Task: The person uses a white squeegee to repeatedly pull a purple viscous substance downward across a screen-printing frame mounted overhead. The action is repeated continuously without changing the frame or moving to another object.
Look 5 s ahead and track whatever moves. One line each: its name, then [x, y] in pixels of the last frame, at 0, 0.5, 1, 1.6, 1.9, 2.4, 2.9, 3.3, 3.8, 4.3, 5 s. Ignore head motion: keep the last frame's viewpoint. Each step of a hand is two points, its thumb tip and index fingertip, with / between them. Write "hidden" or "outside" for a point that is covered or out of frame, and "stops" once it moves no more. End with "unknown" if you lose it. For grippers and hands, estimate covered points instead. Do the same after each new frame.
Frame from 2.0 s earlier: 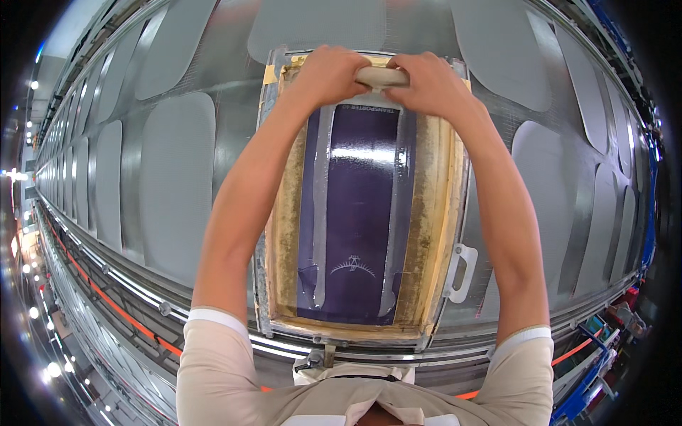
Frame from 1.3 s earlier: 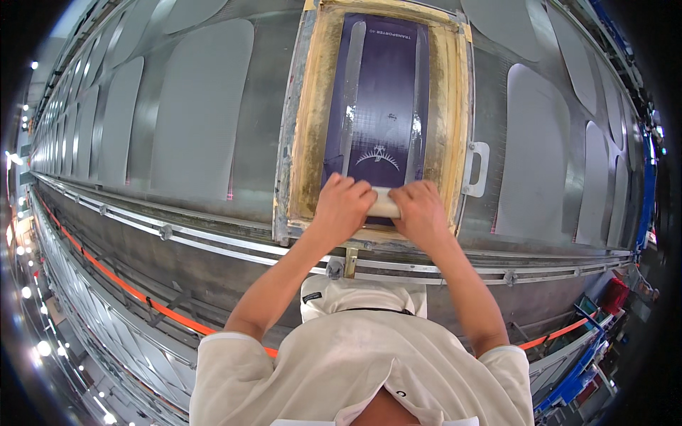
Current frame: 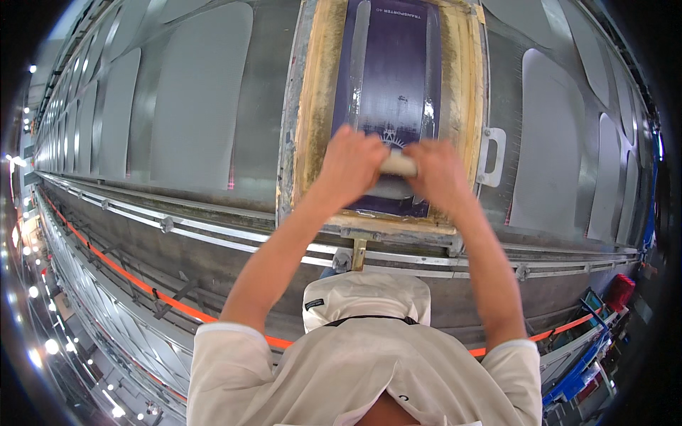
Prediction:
white squeegee: [395, 164] [386, 198] [381, 211] [384, 234] [389, 209] [427, 28] [435, 20] [419, 183] [427, 120] [412, 216] [439, 22]
wooden screen-printing frame with purple mesh: [388, 99] [383, 96] [381, 102] [402, 104] [400, 110] [410, 114] stops
left hand: [370, 167]/[382, 158] [359, 208]/[375, 190] [355, 220]/[371, 202] [362, 249]/[384, 233] [362, 224]/[387, 206] [417, 33]/[422, 24] [423, 28]/[418, 16] [393, 184]/[407, 175] [407, 126]/[411, 117] [386, 219]/[400, 208] [426, 29]/[425, 18]
right hand: [409, 175]/[410, 157] [492, 122]/[496, 127] [493, 138]/[491, 143] [498, 136]/[498, 137] [491, 145]/[490, 148] [498, 74]/[506, 57] [445, 34]/[448, 27] [434, 193]/[433, 179] [437, 134]/[443, 128] [430, 226]/[425, 211] [446, 38]/[452, 31]

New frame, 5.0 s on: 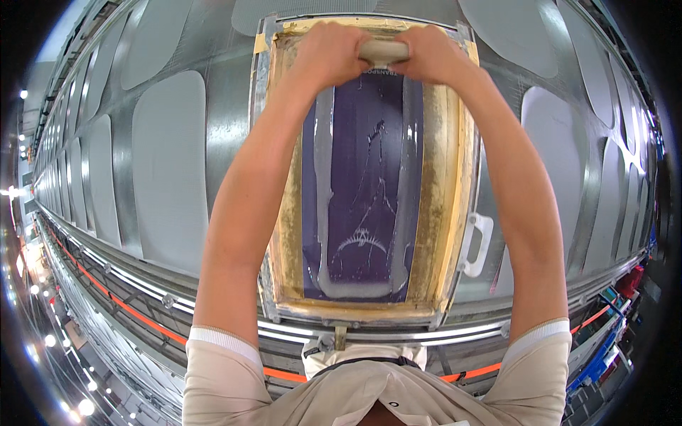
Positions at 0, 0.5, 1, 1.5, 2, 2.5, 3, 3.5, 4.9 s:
white squeegee: [382, 51] [369, 278] [367, 279] [193, 256] [196, 235] [197, 61] [191, 243] [194, 259] [189, 183]
wooden screen-printing frame with purple mesh: [364, 168] [364, 168] [379, 151] [203, 154] [211, 159] stops
left hand: [366, 65]/[363, 51] [344, 283]/[357, 274] [345, 281]/[350, 274] [192, 267]/[189, 258] [187, 243]/[190, 232] [190, 72]/[189, 62] [186, 253]/[182, 238] [187, 264]/[188, 254] [184, 195]/[178, 185]
right hand: [393, 70]/[401, 57] [382, 295]/[385, 273] [502, 179]/[504, 184] [277, 167]/[288, 168] [291, 169]/[305, 168] [345, 297]/[348, 288] [346, 306]/[351, 296] [345, 306]/[348, 299] [310, 245]/[320, 229]

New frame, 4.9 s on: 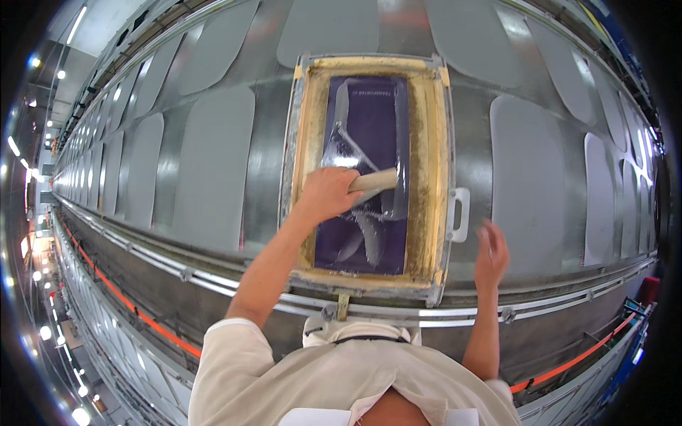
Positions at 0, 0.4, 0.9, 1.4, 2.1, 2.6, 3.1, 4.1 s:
white squeegee: [368, 183] [373, 75] [379, 121] [373, 236] [375, 84] [371, 251] [372, 254] [239, 217]
wooden screen-printing frame with purple mesh: [367, 171] [367, 171] [367, 171] [367, 171] [367, 171] [367, 171] [383, 167] [265, 161]
left hand: [359, 194]/[351, 185] [361, 85]/[358, 75] [365, 128]/[363, 120] [352, 242]/[359, 230] [365, 92]/[363, 83] [350, 258]/[361, 246] [354, 257]/[359, 250] [228, 225]/[231, 214]
right hand: [481, 233]/[485, 222] [382, 82]/[384, 70] [389, 132]/[393, 122] [389, 243]/[388, 230] [386, 94]/[388, 86] [380, 264]/[385, 244] [477, 175]/[479, 182] [325, 165]/[335, 169]

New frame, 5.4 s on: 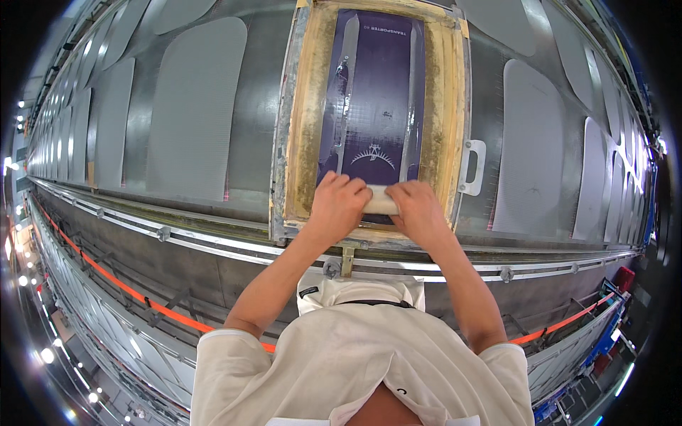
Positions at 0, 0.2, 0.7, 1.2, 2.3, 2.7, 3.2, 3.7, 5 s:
white squeegee: [378, 200] [382, 156] [392, 9] [381, 191] [361, 203] [364, 216] [391, 34] stops
wooden screen-printing frame with purple mesh: [374, 111] [374, 111] [374, 111] [374, 111] [359, 104] [368, 108] stops
left hand: [355, 207]/[365, 195] [360, 158]/[368, 147] [380, 19]/[379, 8] [360, 185]/[368, 176] [343, 217]/[356, 201] [342, 227]/[361, 209] [372, 38]/[377, 27] [377, 46]/[378, 37] [377, 41]/[378, 31]
right hand: [392, 208]/[389, 194] [395, 165]/[396, 148] [401, 23]/[401, 14] [393, 194]/[395, 176] [459, 130]/[460, 132] [468, 133]/[468, 137] [435, 56]/[441, 40] [398, 50]/[401, 43] [398, 43]/[401, 35]

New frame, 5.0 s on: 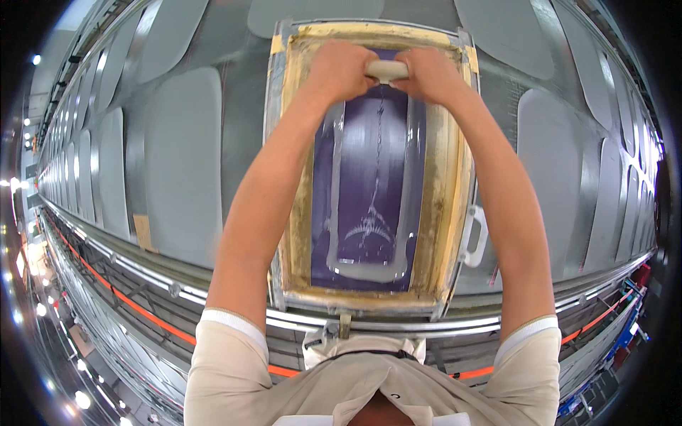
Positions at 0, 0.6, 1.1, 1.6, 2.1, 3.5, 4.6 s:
white squeegee: [386, 71] [377, 264] [387, 270] [343, 304] [354, 224] [358, 258] [360, 261]
wooden screen-printing frame with purple mesh: [371, 169] [368, 175] [377, 148] [350, 158] [355, 162] stops
left hand: [371, 82]/[371, 69] [359, 270]/[363, 260] [363, 270]/[366, 266] [325, 311]/[336, 301] [326, 229]/[343, 217] [334, 259]/[345, 249] [338, 256]/[348, 246]
right hand: [397, 82]/[399, 71] [453, 206]/[470, 188] [510, 178]/[510, 178] [480, 178]/[479, 178] [478, 192]/[478, 194] [376, 264]/[377, 252] [373, 265]/[379, 251]

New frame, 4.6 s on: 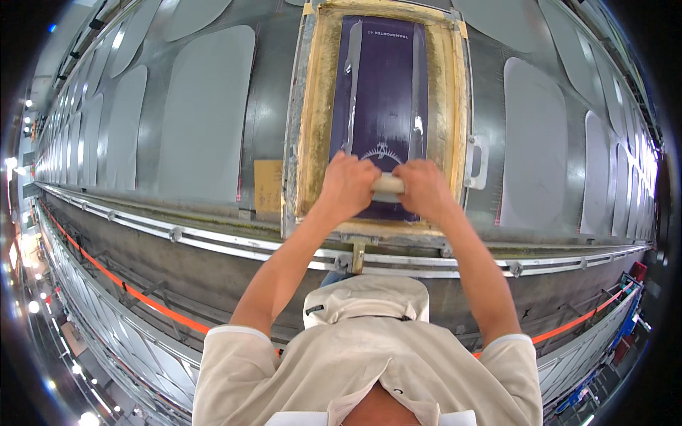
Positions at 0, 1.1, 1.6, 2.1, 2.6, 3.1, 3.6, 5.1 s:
white squeegee: [386, 185] [208, 185] [203, 184] [226, 36] [227, 42] [210, 183] [230, 21] [188, 185]
wooden screen-printing frame with purple mesh: [379, 114] [221, 104] [225, 108] [218, 108] [218, 108] [218, 108] [218, 108] [222, 103]
left hand: [367, 183]/[375, 172] [207, 195]/[206, 184] [196, 191]/[198, 181] [214, 46]/[216, 39] [217, 52]/[217, 46] [198, 185]/[201, 175] [221, 31]/[220, 23] [181, 192]/[182, 184]
right hand: [397, 188]/[401, 176] [303, 95]/[313, 100] [299, 103]/[309, 107] [239, 42]/[253, 24] [233, 50]/[239, 42] [218, 188]/[215, 172] [236, 28]/[243, 19] [277, 95]/[290, 106]

